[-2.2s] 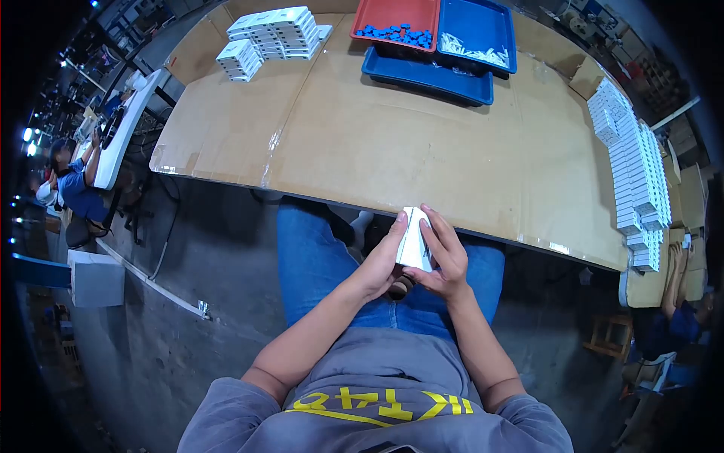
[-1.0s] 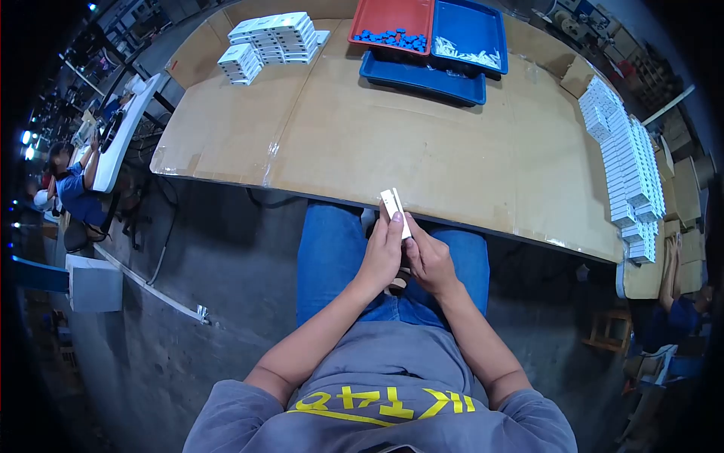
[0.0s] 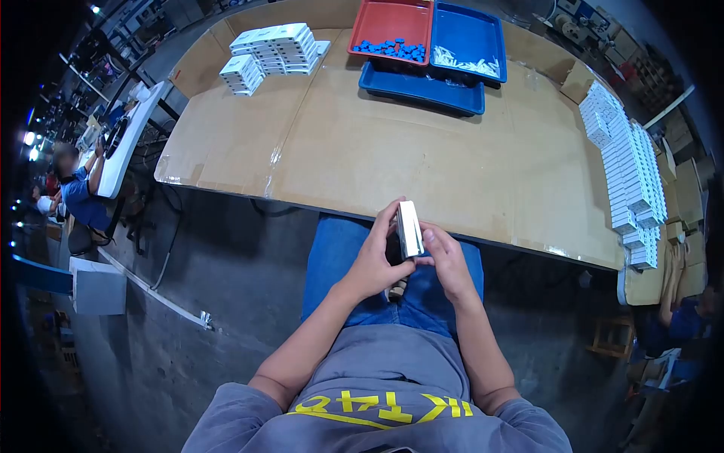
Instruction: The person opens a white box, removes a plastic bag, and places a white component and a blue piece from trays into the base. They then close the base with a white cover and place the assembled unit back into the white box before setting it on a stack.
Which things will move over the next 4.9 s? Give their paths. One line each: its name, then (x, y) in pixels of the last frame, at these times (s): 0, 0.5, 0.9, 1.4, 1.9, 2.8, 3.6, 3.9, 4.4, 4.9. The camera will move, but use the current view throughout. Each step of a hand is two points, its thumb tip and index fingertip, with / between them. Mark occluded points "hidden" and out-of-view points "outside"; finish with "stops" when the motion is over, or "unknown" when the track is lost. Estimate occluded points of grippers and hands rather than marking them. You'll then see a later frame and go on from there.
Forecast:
white plastic base: (406, 230) (395, 216) (393, 214) (392, 220) (385, 228) (394, 235) (409, 225) (390, 211) (393, 214) (387, 219)
white square cover: (415, 228) (401, 218) (405, 217) (400, 217) (393, 227) (405, 234) (419, 226) (398, 211) (401, 214) (396, 220)
left hand: (415, 263)/(398, 196) (397, 227)/(390, 187) (392, 228)/(394, 189) (404, 240)/(388, 188) (377, 237)/(385, 200) (376, 209)/(409, 220) (420, 232)/(391, 204) (397, 214)/(387, 202) (397, 217)/(392, 204) (393, 231)/(379, 188)
right hand: (426, 230)/(413, 223) (400, 248)/(406, 219) (402, 246)/(409, 215) (405, 224)/(396, 215) (387, 239)/(391, 213) (394, 264)/(400, 214) (434, 214)/(415, 205) (406, 238)/(406, 215) (407, 237)/(405, 218) (413, 224)/(403, 214)

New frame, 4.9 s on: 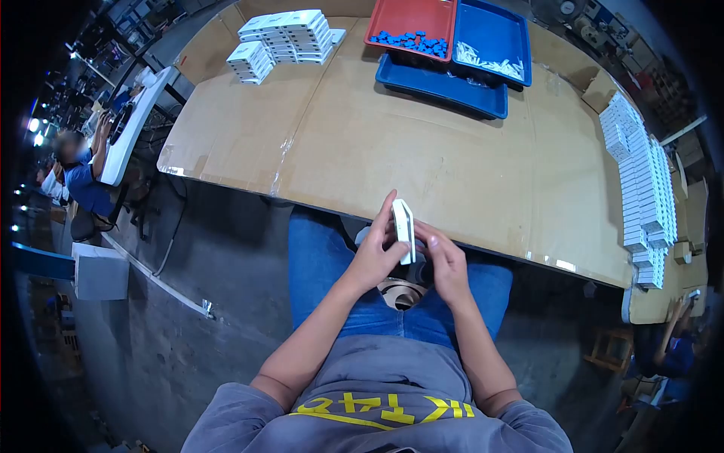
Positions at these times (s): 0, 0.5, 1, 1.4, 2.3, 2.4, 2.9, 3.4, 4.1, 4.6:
white plastic base: (402, 230) (411, 224) (398, 224) (396, 223) (395, 250) (395, 250) (393, 236) (405, 255) (405, 200) (400, 169)
white square cover: (411, 231) (419, 224) (411, 228) (405, 230) (405, 250) (406, 250) (402, 235) (414, 257) (463, 194) (454, 202)
left hand: (408, 244)/(395, 195) (421, 239)/(403, 196) (391, 238)/(396, 196) (395, 242)/(386, 192) (381, 261)/(396, 219) (379, 261)/(396, 218) (374, 213)/(400, 207) (396, 220)/(426, 235) (382, 182)/(403, 172) (409, 213)/(409, 185)
right hand: (429, 237)/(418, 225) (413, 249)/(426, 214) (407, 260)/(416, 229) (413, 249)/(414, 222) (400, 257)/(408, 223) (401, 256)/(408, 223) (397, 264)/(416, 217) (396, 283)/(406, 230) (458, 196)/(472, 191) (445, 225)/(450, 209)

